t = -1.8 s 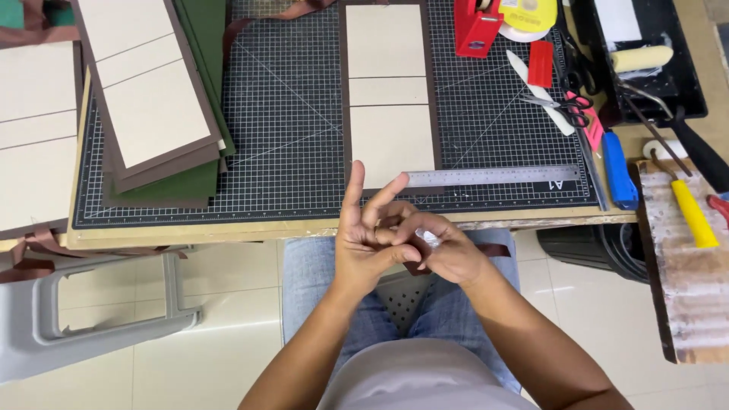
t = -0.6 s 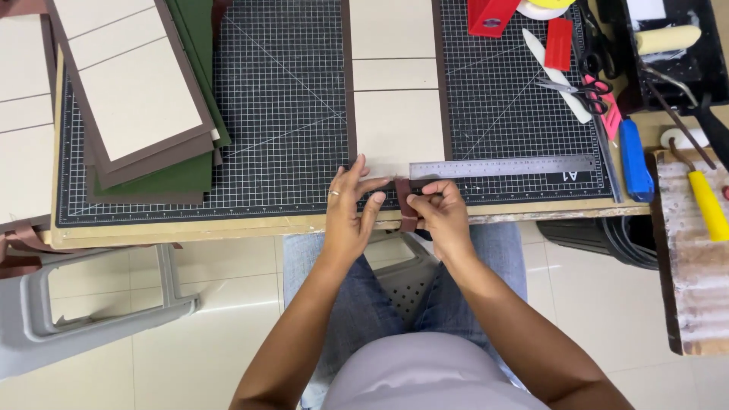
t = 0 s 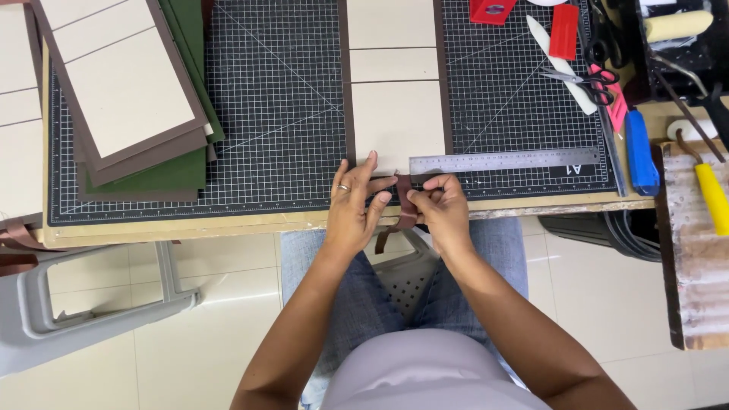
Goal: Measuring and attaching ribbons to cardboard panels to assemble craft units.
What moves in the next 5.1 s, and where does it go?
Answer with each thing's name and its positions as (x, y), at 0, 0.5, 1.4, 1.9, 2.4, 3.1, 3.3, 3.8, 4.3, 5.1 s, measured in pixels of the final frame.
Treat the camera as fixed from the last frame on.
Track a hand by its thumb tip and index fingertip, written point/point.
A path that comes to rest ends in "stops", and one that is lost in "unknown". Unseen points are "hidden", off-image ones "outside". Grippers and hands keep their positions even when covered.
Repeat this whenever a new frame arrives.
left hand: (389, 192)/(373, 152) (380, 186)/(363, 148) (398, 195)/(385, 153) (399, 197)/(387, 154) (401, 196)/(388, 154) (416, 234)/(410, 192) (410, 234)/(404, 191) (409, 235)/(393, 186) (408, 234)/(391, 184) (362, 209)/(333, 166)
right hand: (413, 192)/(428, 186) (412, 192)/(428, 186) (412, 191)/(428, 186) (412, 190)/(427, 185) (421, 211)/(433, 203) (441, 193)/(433, 187) (426, 188)/(417, 180) (422, 183)/(414, 177) (428, 181)/(417, 174) (409, 185)/(399, 182)

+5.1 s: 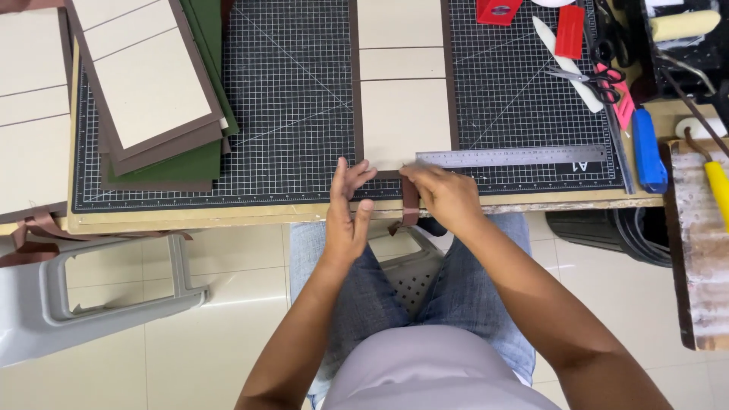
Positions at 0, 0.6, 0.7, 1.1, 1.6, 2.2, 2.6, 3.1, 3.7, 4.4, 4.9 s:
steel ruler: (510, 156) (510, 156) (510, 156) (510, 156) (510, 156) (510, 156) (510, 156) (513, 132) stops
piece of clear tape: hidden hidden hidden hidden hidden outside (501, 80) (483, 129) (419, 164) (411, 163) (409, 169)
left hand: (367, 200)/(341, 158) (323, 174)/(296, 137) (320, 171)/(295, 137) (327, 176)/(301, 140) (331, 175)/(304, 138) (336, 173)/(307, 136) (353, 181)/(325, 138) (377, 172)/(346, 127) (415, 170)/(412, 95) (401, 164)/(352, 105) (397, 170)/(351, 120)
right hand: (414, 179)/(404, 176) (514, 105)/(503, 100) (547, 69)/(542, 73) outside outside outside (494, 88)/(504, 61) (482, 144)/(490, 112) (431, 191)/(425, 165) (423, 169)/(423, 159) (423, 165)/(424, 163)

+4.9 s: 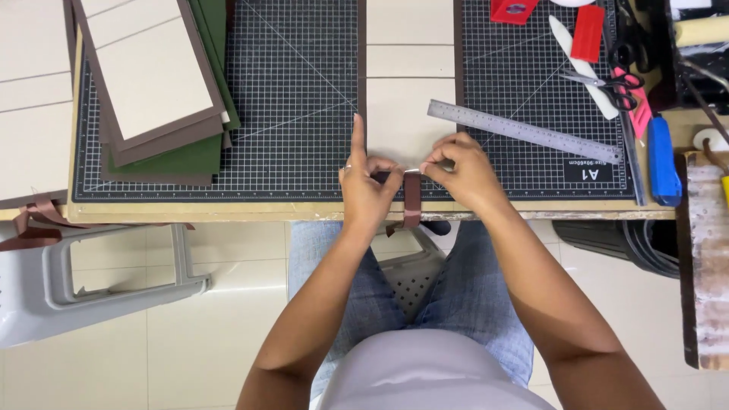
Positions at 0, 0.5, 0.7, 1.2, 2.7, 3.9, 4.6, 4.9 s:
steel ruler: (524, 131) (524, 131) (524, 131) (524, 131) (524, 131) (524, 131) (552, 117) (555, 117)
left hand: (400, 171)/(355, 118) (402, 174)/(362, 123) (402, 174)/(362, 124) (402, 176)/(364, 123) (382, 166)/(351, 123) (377, 168)/(351, 122) (331, 170)/(313, 135) (341, 164)/(323, 128)
right hand: (428, 167)/(429, 165) (428, 168)/(430, 167) (427, 168)/(430, 166) (425, 169)/(429, 168) (413, 171)/(433, 151) (419, 171)/(436, 144) (540, 112)/(552, 108) (484, 152)/(488, 135)

